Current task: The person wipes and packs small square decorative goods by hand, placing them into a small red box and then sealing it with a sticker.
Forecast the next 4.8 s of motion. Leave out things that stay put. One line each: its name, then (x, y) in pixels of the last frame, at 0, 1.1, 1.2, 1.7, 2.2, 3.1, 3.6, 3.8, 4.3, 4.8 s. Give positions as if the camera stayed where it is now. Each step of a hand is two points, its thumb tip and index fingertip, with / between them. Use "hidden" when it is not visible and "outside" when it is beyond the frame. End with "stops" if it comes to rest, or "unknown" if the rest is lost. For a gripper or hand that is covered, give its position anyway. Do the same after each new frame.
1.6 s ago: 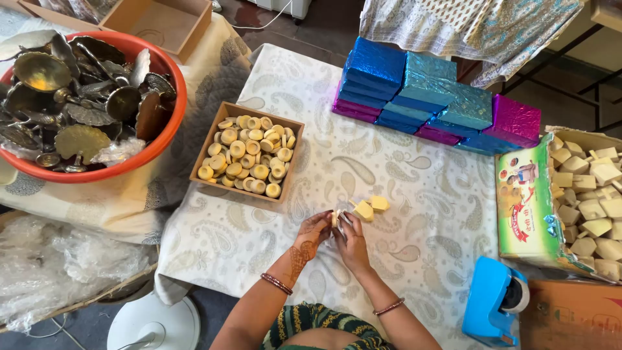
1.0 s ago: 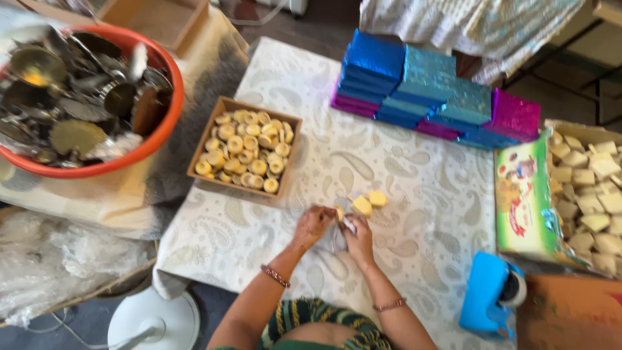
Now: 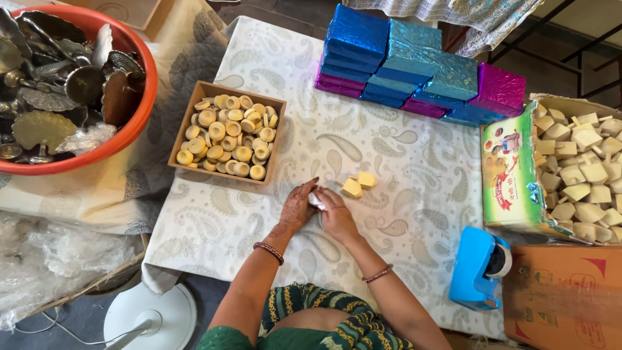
white wiping cloth: (316, 200) (333, 215) (335, 211) (314, 198) (323, 215) (328, 197) (330, 201) (336, 206) (348, 216) (328, 213)
small round wooden disc: hidden hidden (322, 204) hidden hidden hidden hidden hidden (319, 215) (310, 204)
left hand: (315, 208)/(317, 178) (321, 214)/(317, 179) (321, 214)/(317, 180) (318, 216)/(306, 173) (321, 221)/(308, 173) (314, 206)/(312, 184) (320, 193)/(323, 186) (326, 205)/(329, 192) (320, 219)/(324, 212) (315, 206)/(311, 196)
right hand: (324, 209)/(317, 192) (331, 211)/(335, 199) (336, 207)/(339, 195) (319, 209)/(313, 191) (330, 219)/(323, 211) (335, 207)/(328, 201) (334, 207)/(332, 196) (337, 210)/(335, 200) (352, 215)/(349, 207) (323, 217)/(326, 208)

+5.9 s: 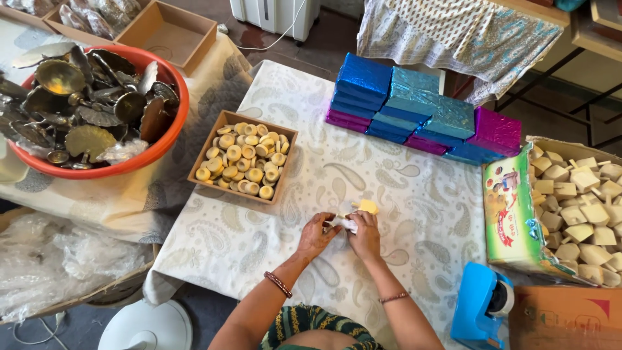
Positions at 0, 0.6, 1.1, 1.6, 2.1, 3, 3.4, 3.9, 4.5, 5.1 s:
white wiping cloth: (345, 224) (349, 224) (325, 210) (316, 247) (365, 203) (326, 216) (313, 202) (317, 204) (351, 216) (335, 228)
square wooden spinning top: hidden (340, 231) (326, 225) (311, 218) (310, 208) hidden hidden hidden (311, 212) (321, 216)
square wooden spinning top: (367, 207) (367, 207) (367, 207) (367, 207) (350, 208) (322, 209) (310, 204) (315, 205) (345, 214) hidden
left hand: (340, 227)/(332, 216) (349, 242)/(344, 218) (314, 214)/(316, 216) (315, 228)/(314, 206) (311, 217)/(308, 205) (317, 209)/(317, 198) (312, 208)/(315, 198) (316, 206)/(320, 201) (317, 225)/(318, 204) (319, 225)/(327, 191)
right hand: (347, 228)/(349, 217) (349, 226)/(349, 216) (315, 226)/(320, 206) (325, 222)/(319, 219) (355, 205)/(372, 195) (326, 195)/(324, 192) (315, 210)/(320, 191) (309, 218)/(317, 195) (339, 217)/(352, 206) (339, 200)/(331, 202)

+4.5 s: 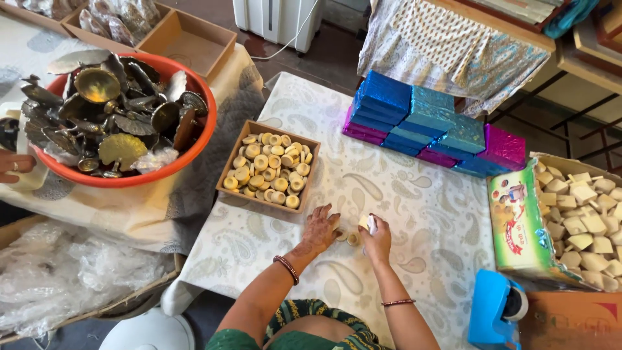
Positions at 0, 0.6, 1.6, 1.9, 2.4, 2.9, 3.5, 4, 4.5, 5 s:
white wiping cloth: (371, 225) (356, 236) (344, 226) (365, 211) (357, 211) (357, 225) (348, 234) (355, 225) (351, 215) (364, 214)
square wooden spinning top: (334, 222) (351, 225) (334, 202) (328, 214) hidden hidden hidden (329, 219) (345, 217) (353, 214)
square wooden spinning top: (364, 223) hidden (355, 217) (350, 215) (344, 206) (349, 207) (354, 213) hidden hidden hidden
left hand: (339, 234)/(340, 214) (347, 234)/(357, 201) (335, 203)/(328, 197) (335, 223)/(328, 205) (344, 207)/(344, 203) (343, 214)/(346, 200) (342, 213)/(346, 208) (334, 228)/(328, 212) (350, 222)/(349, 212) (356, 220)/(356, 208)
right hand: (360, 225)/(371, 215) (360, 209)/(351, 211) (349, 230)/(346, 214) (354, 227)/(361, 210) (349, 227)/(351, 207) (367, 207)/(360, 201) (350, 213)/(354, 203) (365, 226)/(356, 211) (354, 208)/(353, 203) (363, 214)/(364, 202)

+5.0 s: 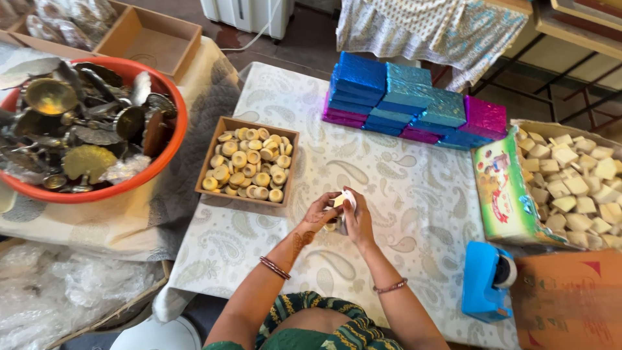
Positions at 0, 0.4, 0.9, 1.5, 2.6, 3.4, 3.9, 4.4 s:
white wiping cloth: (348, 201) (352, 205) (341, 201) (348, 198) (350, 220) (348, 204) (345, 205) (336, 195)
square wooden spinning top: (338, 201) hidden hidden hidden (318, 210) (340, 209) (335, 202) (324, 207)
square wooden spinning top: hidden hidden (332, 196) (336, 195) (336, 214) hidden hidden hidden
left hand: (341, 208)/(341, 195) (321, 214)/(327, 201) (333, 195)/(337, 193) (333, 200)/(335, 186) (318, 221)/(318, 200) (334, 210)/(339, 204) (340, 208)/(341, 199) (326, 194)/(333, 192)
right hand: (347, 201)/(348, 188) (343, 206)/(359, 191) (341, 207)/(339, 198) (346, 194)/(342, 191) (347, 218)/(346, 208) (359, 188)/(351, 189) (349, 191)/(344, 196) (327, 211)/(334, 189)

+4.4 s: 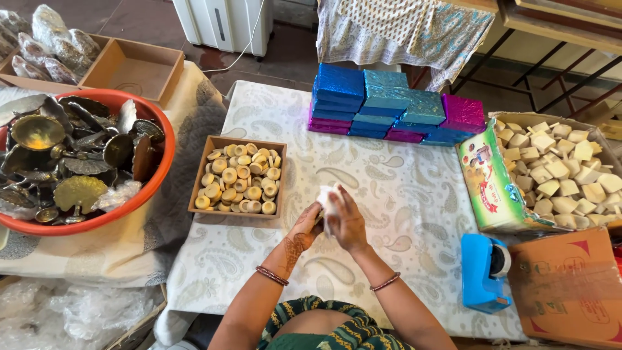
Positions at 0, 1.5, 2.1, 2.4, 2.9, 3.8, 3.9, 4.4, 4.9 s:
white wiping cloth: (328, 202) (335, 205) (339, 213) (335, 208) (333, 212) (338, 197) (332, 195) (330, 212) (349, 210)
square wooden spinning top: (320, 216) (328, 214) (315, 213) (318, 198) hidden hidden hidden hidden hidden
square wooden spinning top: hidden hidden hidden (317, 211) (324, 209) (320, 207) (313, 207) (326, 195) (343, 206)
left hand: (320, 202)/(328, 200) (325, 208)/(328, 206) (323, 215)/(316, 210) (306, 201)/(315, 201) (319, 203)/(324, 203) (322, 216)/(324, 197) (322, 210)/(319, 190) (324, 206)/(319, 193) (324, 222)/(317, 198)
right hand: (321, 218)/(326, 196) (342, 199)/(343, 195) (334, 220)/(339, 205) (335, 214)/(331, 200) (343, 203)/(343, 189) (334, 208)/(332, 195) (325, 216)/(325, 198) (342, 201)/(326, 201) (341, 215)/(351, 197)

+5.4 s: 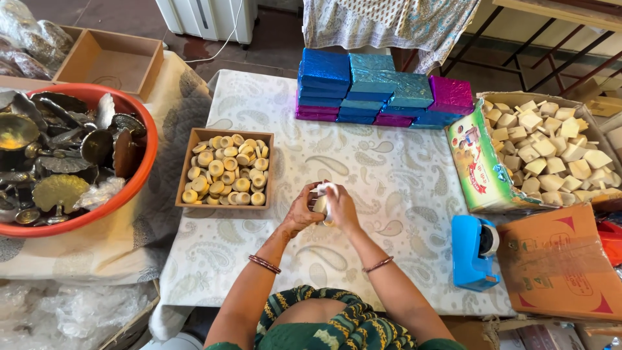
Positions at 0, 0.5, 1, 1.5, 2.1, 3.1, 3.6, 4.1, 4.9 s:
white wiping cloth: (327, 192) (316, 185) (323, 191) (328, 192) (320, 188) (319, 207) (329, 204) (318, 188) (341, 200)
square wooden spinning top: (320, 205) (313, 205) (319, 206) (317, 198) hidden (313, 209) (307, 199) (309, 199) (313, 199)
square wooden spinning top: hidden hidden hidden hidden hidden hidden (320, 202) (308, 199) (339, 200)
left hand: (323, 216)/(322, 185) (306, 187)/(317, 189) (311, 199)/(317, 196) (321, 193)/(322, 190) (305, 191)/(312, 186) (309, 195)/(315, 193) (311, 201)/(304, 193) (311, 198)/(318, 196) (322, 203)/(318, 190)
right hand: (327, 188)/(325, 183) (318, 190)/(318, 178) (332, 190)/(330, 187) (326, 185)/(331, 173) (309, 209)/(308, 196) (318, 196)/(317, 192) (322, 213)/(326, 193) (312, 193)/(314, 178) (337, 196)/(340, 191)

